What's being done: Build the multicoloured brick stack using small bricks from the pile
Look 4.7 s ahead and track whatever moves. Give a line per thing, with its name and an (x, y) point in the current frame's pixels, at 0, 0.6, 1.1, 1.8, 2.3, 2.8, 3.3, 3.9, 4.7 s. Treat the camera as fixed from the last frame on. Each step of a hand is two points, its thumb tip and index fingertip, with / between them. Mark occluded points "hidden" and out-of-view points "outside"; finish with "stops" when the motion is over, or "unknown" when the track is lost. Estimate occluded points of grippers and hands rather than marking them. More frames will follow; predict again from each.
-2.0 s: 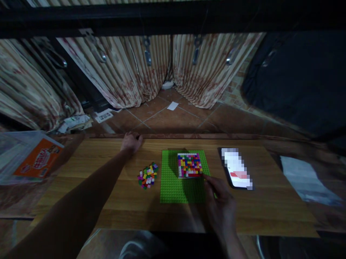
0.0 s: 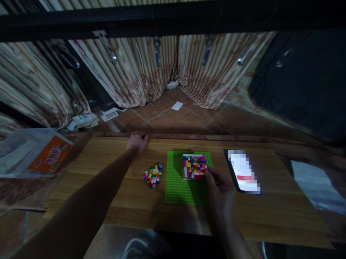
small dark green brick: hidden hidden hidden hidden (159, 167) (170, 185) (210, 174) stops
right hand: (206, 170)/(206, 170) (166, 177)/(159, 171) (164, 169)/(158, 166) (162, 168)/(157, 169) (162, 167)/(157, 166) (174, 187)/(166, 185) (214, 178)/(211, 175) (211, 176)/(208, 173) (211, 176)/(208, 172)

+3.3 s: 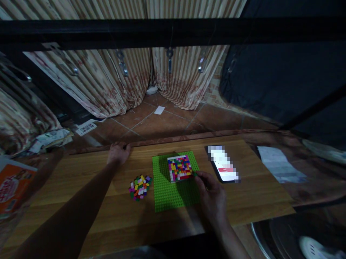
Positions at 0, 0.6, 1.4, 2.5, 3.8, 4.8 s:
right hand: (197, 177)/(195, 174) (195, 175)/(192, 172) (195, 175)/(192, 172) (192, 172)/(193, 169) (157, 183)/(148, 178) (196, 180)/(195, 177)

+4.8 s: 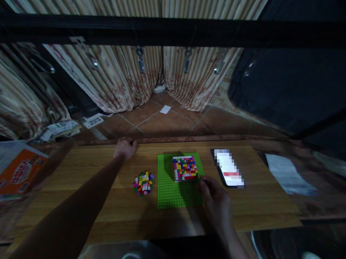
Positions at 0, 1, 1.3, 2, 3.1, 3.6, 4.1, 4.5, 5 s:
small dark brick: (200, 180) (185, 179) (183, 177) (179, 176) (181, 175) (180, 176) hidden hidden hidden
small lilac brick: hidden hidden hidden hidden hidden hidden (151, 178) (156, 185) (162, 194)
right hand: (201, 181)/(199, 178) (189, 184)/(184, 179) (188, 183)/(184, 178) (181, 178)/(178, 179) (183, 175)/(184, 173) (181, 176)/(183, 173) (162, 186)/(153, 179) (158, 180)/(149, 176) (164, 196)/(156, 194)

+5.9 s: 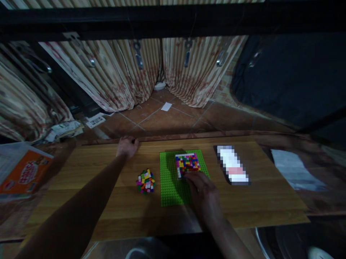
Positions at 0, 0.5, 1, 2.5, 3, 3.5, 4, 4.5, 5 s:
small red-orange brick: hidden hidden hidden (150, 196) (152, 193) (155, 188) (163, 199) hidden hidden
left hand: (137, 139)/(137, 143) (137, 140)/(136, 143) (138, 139)/(137, 143) (137, 140)/(137, 142) (137, 140)/(137, 142) (133, 136)/(134, 137) (167, 195)/(167, 194) (177, 210)/(175, 218) (184, 222)/(180, 230)
right hand: (190, 179)/(183, 177) (190, 180)/(182, 176) (192, 183)/(186, 176) (156, 193)/(153, 195) (157, 191)/(152, 192) (157, 186)/(152, 188) (167, 201)/(157, 197) (180, 216)/(169, 206) (184, 223)/(181, 214)

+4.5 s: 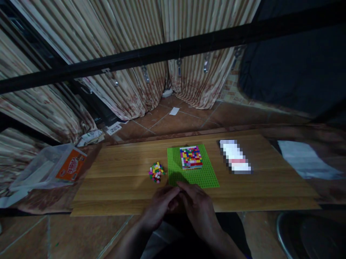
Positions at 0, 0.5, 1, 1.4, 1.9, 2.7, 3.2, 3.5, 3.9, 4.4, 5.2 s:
small blue brick: hidden hidden (166, 172) (166, 172) (164, 170) (191, 168) (189, 161) stops
left hand: (180, 188)/(180, 197) (185, 196)/(184, 204) (184, 194)/(184, 200) (183, 187)/(183, 194) (161, 185)/(165, 185) unknown
right hand: (183, 194)/(174, 186) (187, 198)/(184, 191) (186, 196)/(183, 190) (185, 189)/(181, 187) (169, 173)/(164, 172) (195, 172)/(194, 169) (194, 165)/(192, 163) (194, 164)/(194, 162) (194, 164)/(193, 165) stops

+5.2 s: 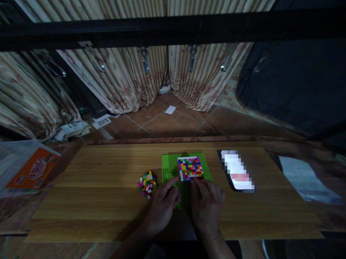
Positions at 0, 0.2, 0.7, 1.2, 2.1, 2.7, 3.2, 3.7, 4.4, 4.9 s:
small white brick: hidden hidden hidden hidden (196, 193) (193, 178) (193, 178) hidden hidden hidden
left hand: (180, 186)/(180, 179) (179, 186)/(180, 178) (180, 187)/(182, 177) (181, 200)/(183, 189) (179, 190)/(184, 190) (182, 187)/(184, 184) (179, 186)/(180, 182) (178, 186)/(177, 176) (180, 189)/(179, 175) (162, 188)/(168, 189)
right hand: (194, 183)/(193, 180) (195, 182)/(192, 181) (196, 182)/(191, 185) (183, 206)/(173, 201) (196, 195)/(194, 192) (194, 180)/(194, 178) (195, 182)/(193, 178) (196, 172)/(202, 166) (193, 174)/(198, 164) (189, 200)/(185, 190)

